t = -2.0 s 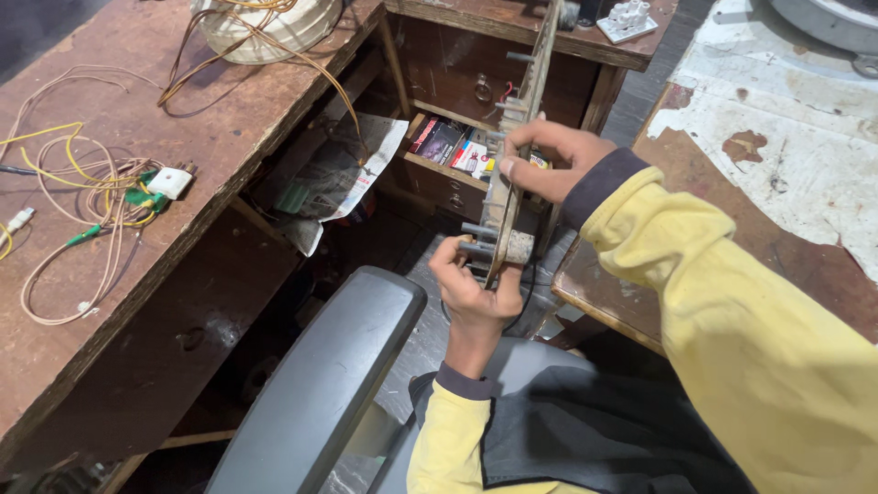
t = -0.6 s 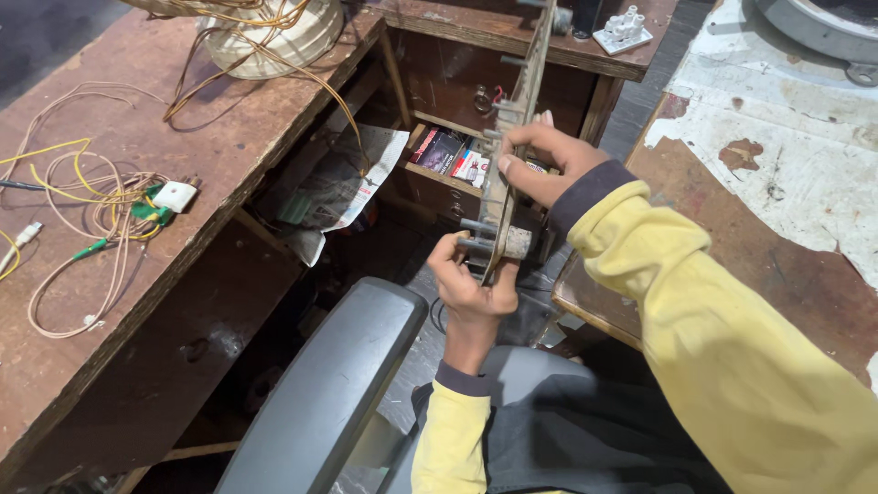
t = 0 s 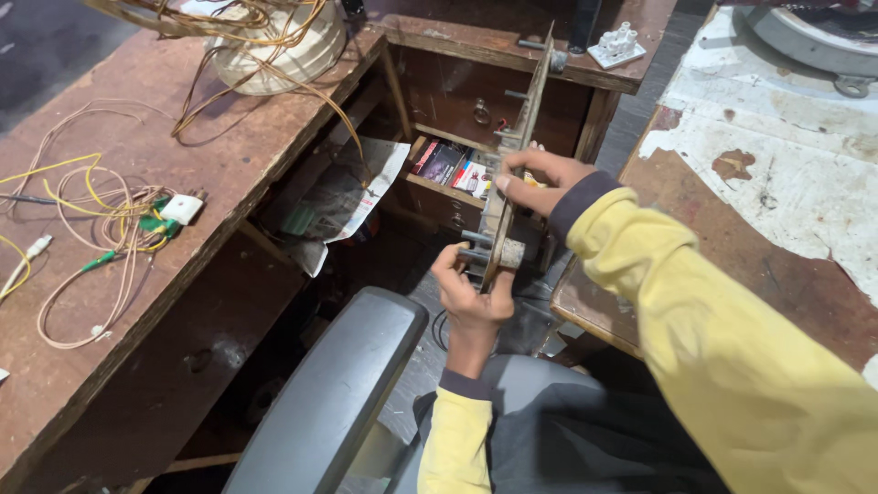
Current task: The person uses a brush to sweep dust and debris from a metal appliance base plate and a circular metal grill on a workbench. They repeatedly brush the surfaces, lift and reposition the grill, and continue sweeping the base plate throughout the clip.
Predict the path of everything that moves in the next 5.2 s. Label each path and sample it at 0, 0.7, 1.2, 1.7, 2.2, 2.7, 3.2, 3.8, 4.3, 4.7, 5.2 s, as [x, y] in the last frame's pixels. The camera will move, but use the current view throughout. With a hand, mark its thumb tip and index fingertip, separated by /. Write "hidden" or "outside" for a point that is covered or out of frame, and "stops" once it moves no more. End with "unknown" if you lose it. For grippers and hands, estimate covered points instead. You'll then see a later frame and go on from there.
dusty metal appliance base plate: [513, 165] [522, 165] [506, 175] [532, 173] [516, 149] [531, 174] [519, 155] [511, 169] [516, 157] [517, 142] [517, 142]
left hand: [508, 259]/[464, 243] [515, 263]/[473, 242] [502, 274]/[462, 256] [523, 261]/[482, 240] [527, 258]/[482, 241] [535, 264]/[495, 251] [540, 255]/[495, 243] [517, 257]/[477, 244] [513, 235]/[478, 218] [491, 203]/[456, 180] [489, 201]/[454, 176]
right hand: [502, 185]/[505, 173] [510, 181]/[514, 174] [484, 190]/[486, 172] [524, 180]/[524, 173] [513, 182]/[512, 172] [526, 199]/[525, 186] [530, 184]/[528, 171] [502, 188]/[500, 178] [509, 158]/[501, 150] [505, 139]/[501, 130] [504, 137]/[503, 128]

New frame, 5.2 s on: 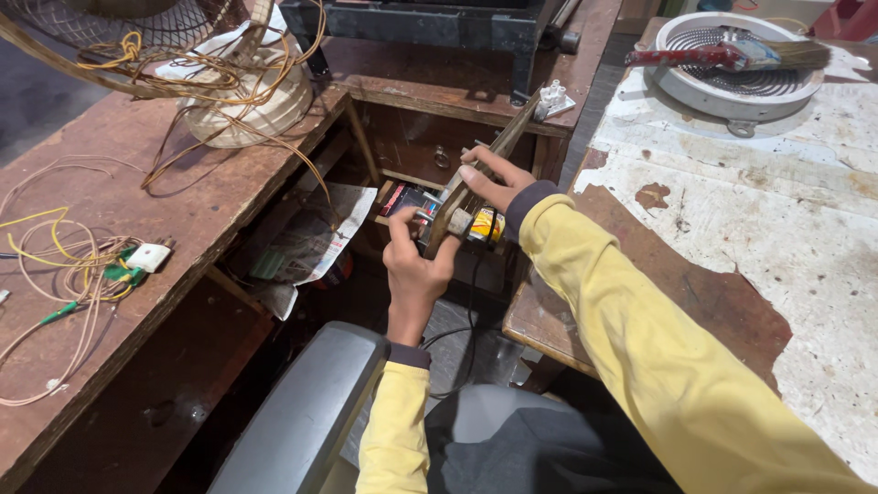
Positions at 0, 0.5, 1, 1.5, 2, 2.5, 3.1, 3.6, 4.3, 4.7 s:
dusty metal appliance base plate: [476, 176] [470, 179] [467, 173] [484, 185] [481, 173] [492, 186] [477, 198] [574, 201] [735, 263] [747, 262]
left hand: [454, 229]/[420, 208] [449, 236]/[416, 215] [445, 239]/[408, 222] [464, 249]/[430, 229] [460, 253]/[426, 232] [479, 258]/[440, 243] [517, 243]/[465, 216] [633, 249]/[661, 208] outside outside
right hand: [464, 172]/[463, 165] [459, 177]/[455, 164] [454, 178]/[452, 168] [470, 187]/[471, 179] [460, 190]/[466, 182] [479, 200]/[480, 190] [530, 184]/[528, 170] [781, 180]/[777, 163] outside unknown

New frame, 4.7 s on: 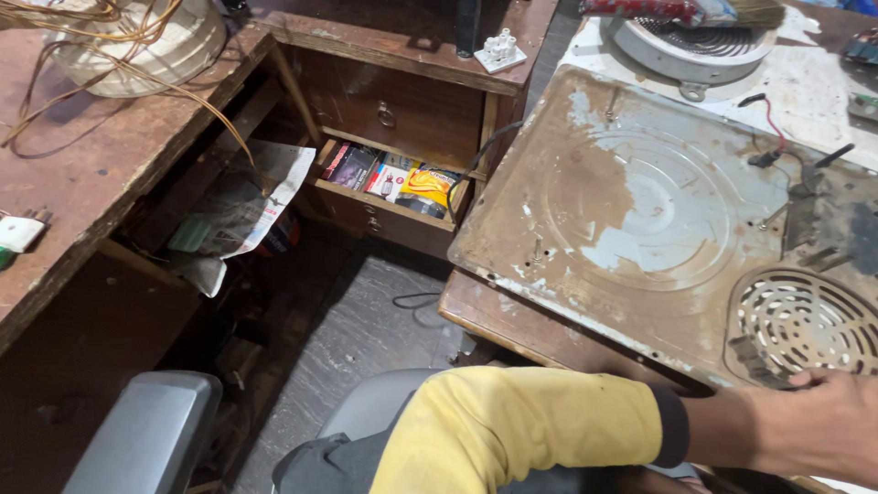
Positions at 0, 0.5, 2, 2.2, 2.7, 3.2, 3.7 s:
dusty metal appliance base plate: [693, 233] [686, 245] [699, 244] [686, 256] [659, 274] [660, 285] [648, 280]
left hand: [852, 434]/[843, 424] [828, 445]/[852, 448] [757, 376]/[786, 356] [730, 402]/[765, 370] [720, 454]/[727, 403] [668, 69]/[695, 17] [595, 57]/outside

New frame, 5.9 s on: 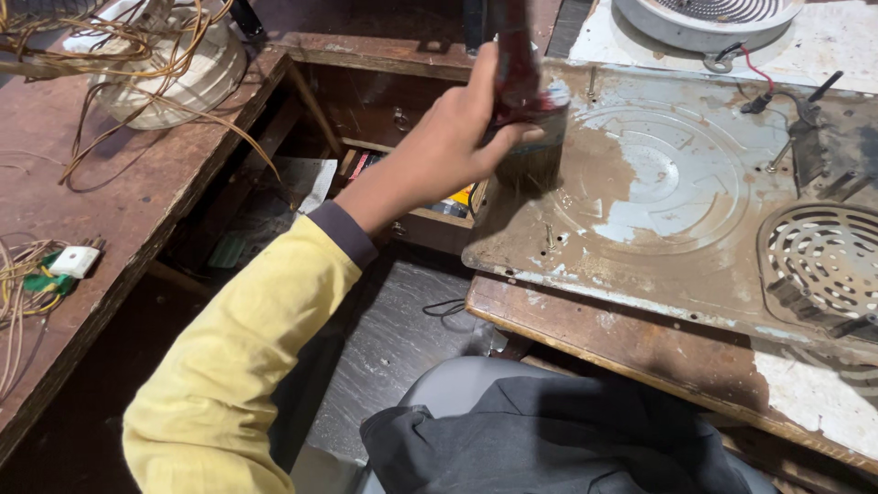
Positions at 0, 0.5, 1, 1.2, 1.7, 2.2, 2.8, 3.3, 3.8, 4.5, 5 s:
dusty metal appliance base plate: hidden [701, 199] [677, 189] [671, 190] [659, 190] [678, 189] [675, 182] [681, 176] [677, 186] [676, 179] [682, 185]
red-handled paintbrush: [521, 85] [457, 130] [428, 155] [386, 168] [341, 193] [454, 128] [452, 121] [450, 130] [433, 147] [402, 146] [398, 140]
left hand: [534, 126]/[510, 43] [473, 168]/[418, 89] [435, 186]/[390, 132] [404, 191]/[357, 139] [367, 209]/[319, 163] [467, 146]/[421, 96] [458, 136]/[403, 75] [454, 150]/[409, 83] [443, 156]/[386, 109] [419, 160]/[358, 107] [413, 148]/[347, 106]

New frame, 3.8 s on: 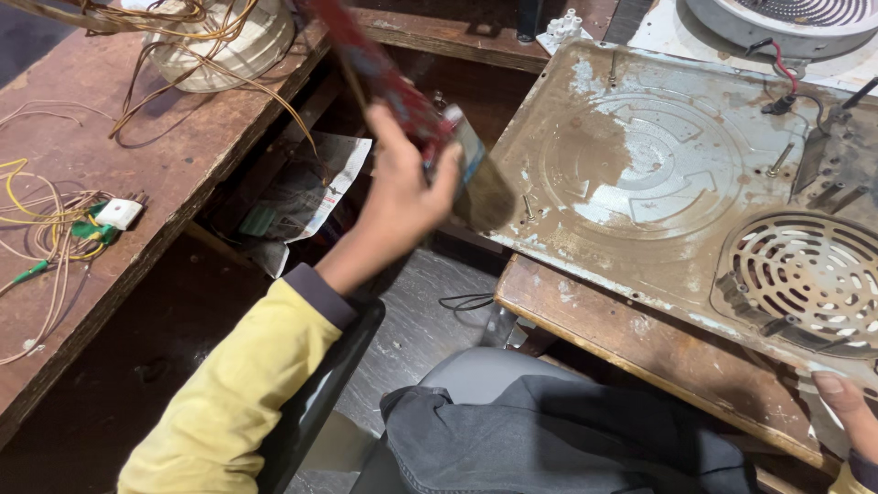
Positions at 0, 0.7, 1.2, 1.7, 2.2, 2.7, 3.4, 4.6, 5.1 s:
red-handled paintbrush: [432, 130] [401, 123] [397, 117] [369, 91] [399, 101] [410, 95] [457, 101] [438, 128] [435, 86]
left hand: [448, 142]/[393, 87] [422, 143]/[363, 82] [416, 130]/[350, 80] [393, 120]/[330, 56] [422, 132]/[367, 60] [432, 119]/[363, 51] [470, 116]/[427, 52] [452, 141]/[402, 49] [450, 122]/[389, 37]
right hand: [810, 354]/[800, 347] [793, 374]/[844, 356] [764, 373]/[777, 276] [734, 351]/[718, 293] [701, 326]/[703, 305] [681, 328]/[687, 318] [687, 328]/[684, 318] [692, 328]/[694, 318] [703, 332]/[701, 319]

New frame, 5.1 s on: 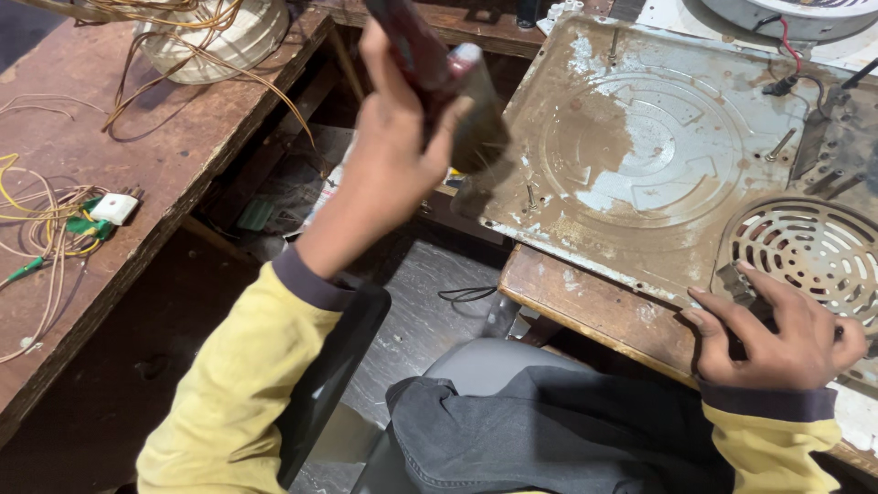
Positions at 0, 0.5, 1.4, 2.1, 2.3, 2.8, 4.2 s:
red-handled paintbrush: [443, 75] [414, 103] [422, 103] [427, 103] [442, 106] [432, 104] [392, 120]
left hand: [458, 112]/[398, 26] [412, 141]/[373, 33] [427, 138]/[390, 44] [431, 138]/[392, 42] [453, 132]/[406, 50] [440, 135]/[395, 50] [416, 130]/[351, 68]
right hand: [709, 315]/[708, 302] [704, 316]/[702, 303] [689, 306]/[696, 295] [687, 309]/[695, 296] [684, 308]/[693, 297] [685, 306]/[692, 297] [660, 316]/[686, 281]

